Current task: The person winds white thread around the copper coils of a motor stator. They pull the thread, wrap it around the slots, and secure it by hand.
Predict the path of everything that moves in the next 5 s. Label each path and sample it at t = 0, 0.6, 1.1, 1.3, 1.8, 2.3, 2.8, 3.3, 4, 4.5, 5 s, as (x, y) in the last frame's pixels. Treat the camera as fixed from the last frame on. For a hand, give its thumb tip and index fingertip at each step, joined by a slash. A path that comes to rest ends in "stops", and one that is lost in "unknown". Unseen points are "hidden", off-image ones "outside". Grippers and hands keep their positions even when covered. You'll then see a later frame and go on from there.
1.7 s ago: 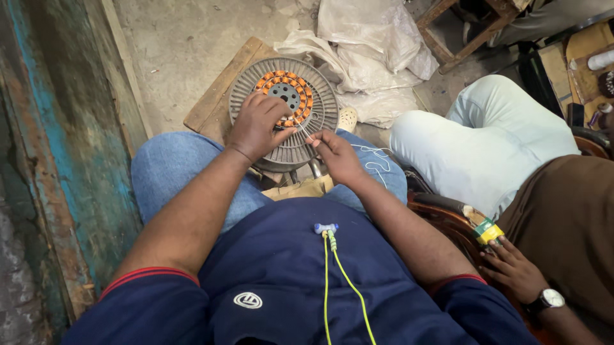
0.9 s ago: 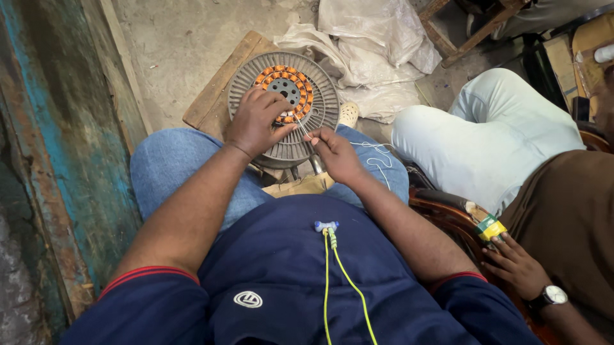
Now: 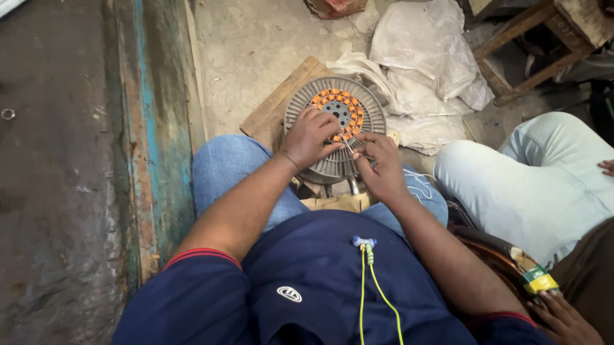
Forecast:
right hand: (357, 156)/(356, 153) (362, 144)/(355, 149) (362, 133)/(357, 141) (358, 136)/(352, 144) (364, 137)/(359, 142) (365, 142)/(359, 148) stops

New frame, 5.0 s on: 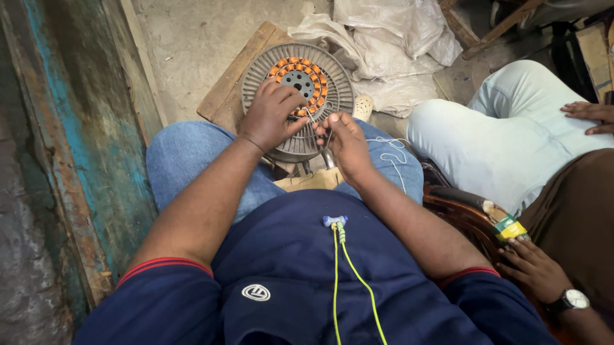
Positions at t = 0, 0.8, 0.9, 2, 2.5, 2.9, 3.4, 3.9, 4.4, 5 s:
white thread: (329, 139) (320, 129) (319, 129) (329, 147) (346, 148) (285, 94) (266, 89) (287, 117) (272, 109) (259, 81)
left hand: (305, 122)/(303, 104) (306, 121)/(302, 107) (306, 122)/(302, 106) (306, 123)/(301, 102) (321, 155)/(317, 136) (195, 82)/(197, 51) (163, 56)/(141, 37) outside (318, 174)/(345, 144) outside
right hand: (334, 117)/(328, 124) (330, 118)/(325, 126) (329, 119)/(325, 126) (335, 157)/(330, 157) (362, 161)/(354, 159) (400, 154)/(395, 153) (416, 143)/(408, 135) (355, 162)/(344, 141) (340, 179)/(327, 155) (356, 165)/(346, 144)

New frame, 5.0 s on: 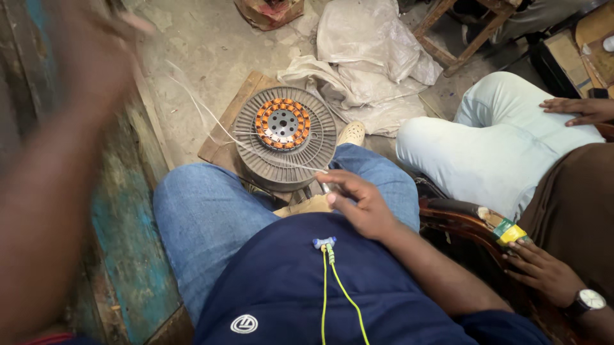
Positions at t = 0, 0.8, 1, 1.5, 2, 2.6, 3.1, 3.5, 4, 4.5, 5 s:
white thread: (228, 135) (210, 108) (291, 163) (244, 96) (296, 189) (280, 168) (298, 178) (289, 160) (249, 130) (231, 135) (207, 136)
left hand: (142, 56)/(146, 42) (153, 40)/(129, 21) (277, 155)/(278, 114) (193, 72)/(186, 63) (297, 203)/(319, 176) (258, 161)/(273, 119) (281, 174)/(281, 170) (260, 149)/(257, 142) (218, 121)/(212, 112) (296, 188)/(290, 185) (287, 164)/(278, 162)
right hand: (331, 199)/(319, 181) (332, 197)/(321, 178) (321, 209)/(308, 187) (332, 197)/(321, 185) (317, 217)/(303, 199) (317, 208)/(304, 189) (328, 199)/(315, 194) (337, 188)/(333, 182) (343, 178)/(341, 172) (324, 183)/(320, 173) (339, 164)/(340, 157)

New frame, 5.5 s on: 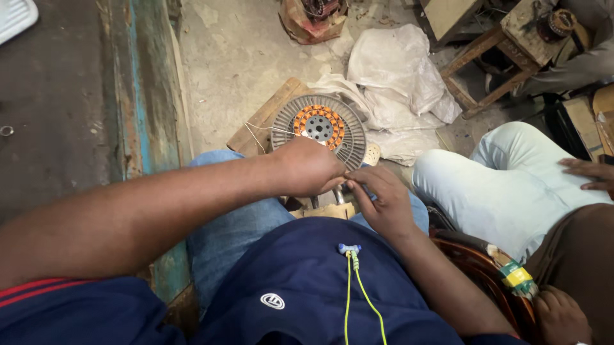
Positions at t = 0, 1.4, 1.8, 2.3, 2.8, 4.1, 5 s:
white thread: (276, 130) (327, 147) (321, 143) (317, 144) (315, 148) (313, 146) (316, 140)
left hand: (339, 183)/(327, 176) (323, 153)/(322, 147) (316, 155)/(321, 144) (309, 155)/(317, 143) (307, 156)/(313, 146) (305, 156)/(312, 148) (302, 153)/(311, 141)
right hand: (352, 184)/(353, 173) (331, 140)/(329, 133) (336, 137)/(335, 132) (330, 140)/(330, 135) (329, 145)/(329, 139) (325, 141)/(323, 139) (327, 143)/(331, 139)

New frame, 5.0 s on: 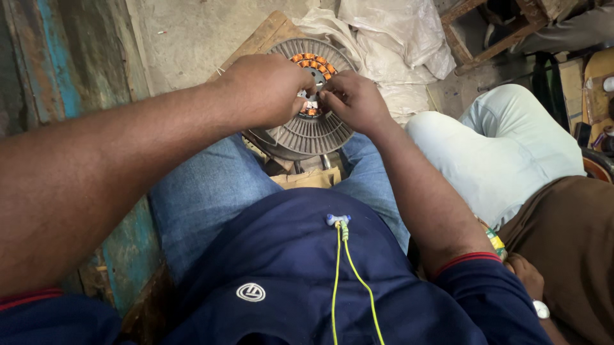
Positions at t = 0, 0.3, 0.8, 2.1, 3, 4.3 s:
white thread: (313, 92) (312, 87) (309, 84) (309, 86) (303, 94) (338, 130)
left hand: (297, 108)/(308, 93) (295, 106)/(309, 88) (297, 101)/(310, 75) (295, 103)/(300, 83) (293, 102)/(303, 88) (293, 94)/(307, 78)
right hand: (324, 96)/(329, 92) (329, 96)/(331, 92) (320, 88)/(324, 84) (322, 100)/(320, 93) (325, 114)/(324, 105) (399, 200)/(398, 200)

